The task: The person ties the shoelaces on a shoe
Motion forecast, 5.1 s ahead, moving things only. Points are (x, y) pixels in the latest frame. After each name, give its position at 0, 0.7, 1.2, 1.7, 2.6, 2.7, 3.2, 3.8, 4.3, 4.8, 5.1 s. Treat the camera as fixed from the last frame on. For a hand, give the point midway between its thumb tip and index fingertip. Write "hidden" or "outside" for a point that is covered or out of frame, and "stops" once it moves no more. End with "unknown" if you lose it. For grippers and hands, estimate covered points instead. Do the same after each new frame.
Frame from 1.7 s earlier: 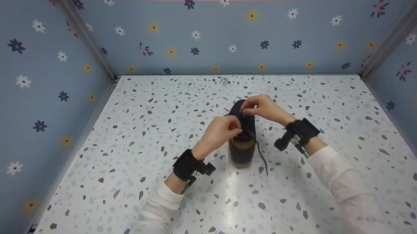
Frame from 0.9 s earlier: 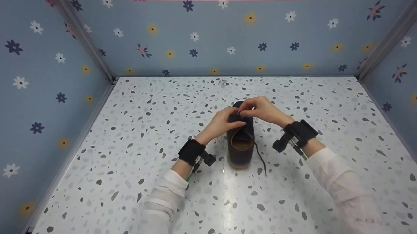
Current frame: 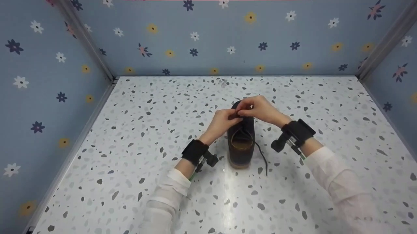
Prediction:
right hand: (233, 109) (236, 105) (242, 104) (249, 105) (244, 128) (243, 129) (242, 134) (245, 136) (246, 134) (246, 128) (245, 126)

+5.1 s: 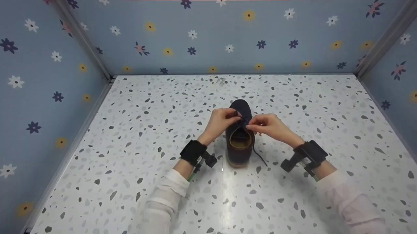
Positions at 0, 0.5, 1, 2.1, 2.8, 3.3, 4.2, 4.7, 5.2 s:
right hand: (244, 125) (242, 122) (241, 121) (240, 120) (240, 119) (242, 118) (240, 113) (238, 116) (237, 117)

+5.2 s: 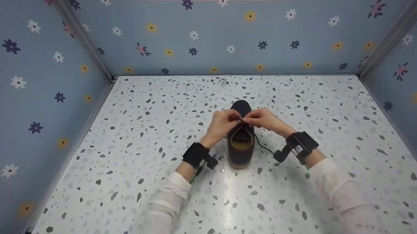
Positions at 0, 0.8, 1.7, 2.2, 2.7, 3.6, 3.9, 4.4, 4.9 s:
left hand: (235, 116) (235, 115) (234, 114) (233, 114) (231, 113) (229, 114) (228, 115) (225, 117) (221, 119)
right hand: (239, 117) (241, 113) (242, 113) (243, 111) (244, 110) (248, 110) (248, 110) (252, 111) (254, 112)

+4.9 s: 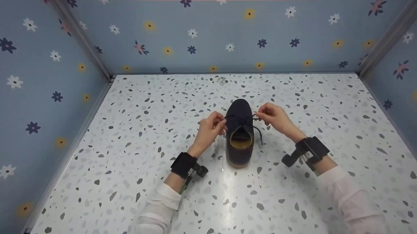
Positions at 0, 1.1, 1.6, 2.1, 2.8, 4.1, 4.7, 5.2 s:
left hand: (220, 119) (217, 123) (215, 122) (214, 122) (212, 125) (211, 128) (210, 128) (208, 127)
right hand: (253, 111) (255, 112) (256, 113) (258, 113) (259, 114) (261, 114) (263, 114) (265, 114)

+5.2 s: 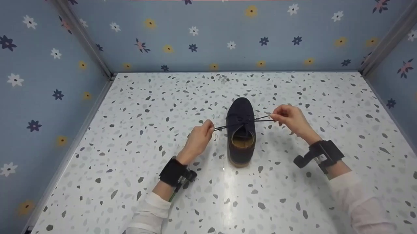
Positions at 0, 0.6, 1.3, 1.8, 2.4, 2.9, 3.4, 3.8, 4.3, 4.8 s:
left hand: (209, 126) (209, 125) (210, 123) (218, 121) (224, 122) (229, 124) (236, 123) (236, 113) (237, 114) (233, 117)
right hand: (267, 113) (268, 114) (266, 114) (265, 113) (265, 109) (252, 116) (243, 116) (240, 120) (242, 123) (245, 118)

